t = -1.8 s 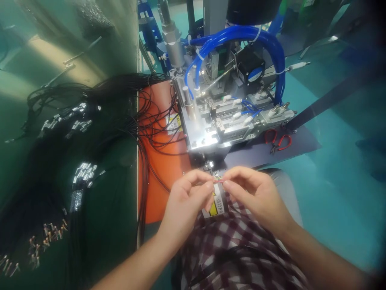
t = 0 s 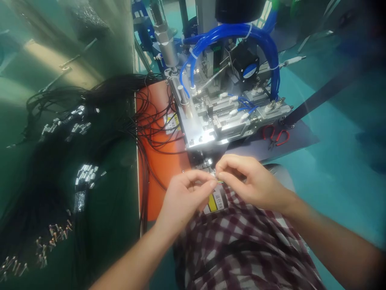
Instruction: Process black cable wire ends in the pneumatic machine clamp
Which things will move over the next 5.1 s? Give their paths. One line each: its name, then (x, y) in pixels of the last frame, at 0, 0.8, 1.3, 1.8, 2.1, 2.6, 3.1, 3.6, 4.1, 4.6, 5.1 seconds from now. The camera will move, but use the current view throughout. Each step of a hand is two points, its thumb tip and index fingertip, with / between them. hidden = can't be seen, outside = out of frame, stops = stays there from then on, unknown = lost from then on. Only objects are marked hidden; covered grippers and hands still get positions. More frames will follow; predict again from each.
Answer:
black cable with stripped wire ends: (217, 180) (216, 178) (213, 174) (213, 174) (212, 172) (215, 177) (215, 178) (214, 179) (216, 180) (215, 180) (213, 175)
left hand: (217, 180)/(215, 185) (216, 179)/(212, 187) (212, 173)/(212, 180) (211, 176)/(211, 178) (210, 174)/(209, 176) (216, 178)/(214, 183) (214, 178)/(212, 185) (213, 177)/(211, 184) (215, 179)/(213, 187) (216, 177)/(213, 185) (213, 176)/(209, 183)
right hand: (220, 174)/(222, 182) (215, 178)/(222, 184) (214, 171)/(219, 183) (220, 173)/(223, 181) (226, 167)/(224, 173) (218, 175)/(220, 183) (216, 178)/(218, 182) (216, 179)/(223, 187) (218, 179)/(220, 185) (216, 179)/(220, 185) (212, 176)/(217, 184)

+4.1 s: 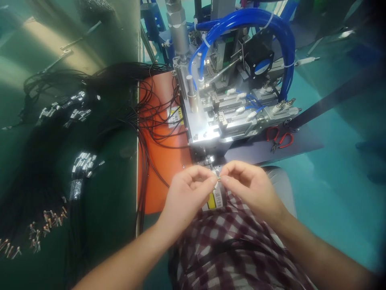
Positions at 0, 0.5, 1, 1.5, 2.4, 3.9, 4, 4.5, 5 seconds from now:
right hand: (220, 177)/(222, 183) (219, 177)/(222, 183) (215, 174)/(219, 181) (227, 178)/(225, 185) (217, 184)/(217, 191) (219, 176)/(220, 182) (218, 178)/(219, 183) (215, 178)/(217, 181) (213, 178)/(219, 182)

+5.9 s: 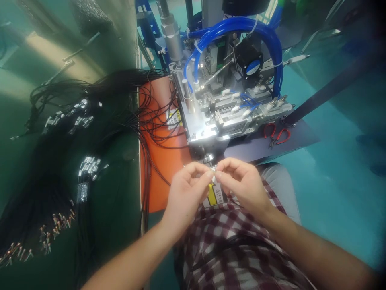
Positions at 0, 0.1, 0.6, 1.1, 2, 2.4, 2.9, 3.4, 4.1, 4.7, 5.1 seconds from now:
right hand: (214, 173)/(217, 175) (213, 172)/(217, 175) (216, 175)/(223, 185) (218, 175)/(220, 185) (214, 175)/(216, 183) (216, 173)/(216, 174) (216, 166)/(215, 173) (220, 165)/(219, 177) (217, 169)/(220, 177) (217, 171)/(219, 177) (215, 170)/(216, 175)

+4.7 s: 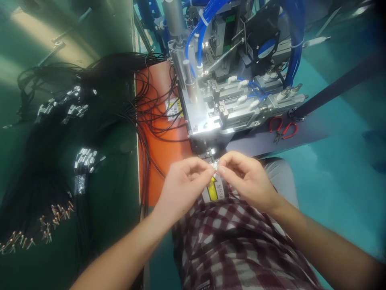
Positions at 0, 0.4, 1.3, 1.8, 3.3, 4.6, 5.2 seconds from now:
black cable with stripped wire ends: (215, 169) (215, 169) (209, 151) (210, 151) (210, 151) stops
left hand: (217, 170)/(214, 178) (216, 169)/(213, 177) (196, 159)/(206, 153) (195, 159)/(206, 151) (196, 160)/(205, 152) (197, 160)/(210, 151) (199, 157)/(209, 152)
right hand: (220, 168)/(222, 174) (218, 167)/(218, 171) (214, 147)/(219, 155) (214, 146)/(219, 154) (213, 146)/(219, 154) (219, 147)/(219, 156) (217, 149)/(217, 154)

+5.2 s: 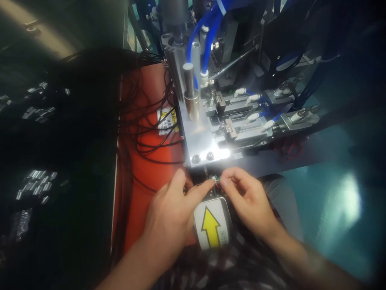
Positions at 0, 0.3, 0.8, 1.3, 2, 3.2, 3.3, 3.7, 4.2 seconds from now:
right hand: (221, 178)/(221, 185) (221, 177)/(221, 184) (222, 178)/(221, 185) (218, 177)/(221, 186) (225, 184)/(226, 191) (220, 172)/(219, 179) (217, 172)/(218, 179) (215, 172)/(217, 180) (219, 176)/(218, 181)

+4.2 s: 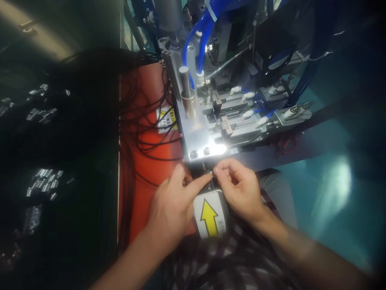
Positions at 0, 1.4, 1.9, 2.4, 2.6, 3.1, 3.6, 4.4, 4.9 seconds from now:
black cable with stripped wire ends: (212, 175) (206, 176) (205, 176) (205, 176) (205, 176) (206, 177) (206, 177) (210, 176) (189, 183)
left hand: (194, 186)/(210, 175) (191, 185)/(204, 179) (190, 185)/(200, 178) (189, 185)/(200, 178) (187, 183)/(201, 177) (189, 184)/(201, 178) (189, 185)/(201, 179) (193, 186)/(208, 175) (163, 187)/(162, 183)
right hand: (217, 171)/(216, 175) (217, 169)/(219, 178) (217, 168)/(221, 179) (217, 168)/(220, 181) (218, 169)/(220, 180) (217, 169)/(221, 180) (217, 167)/(221, 179) (215, 169)/(225, 182) (217, 171)/(227, 185)

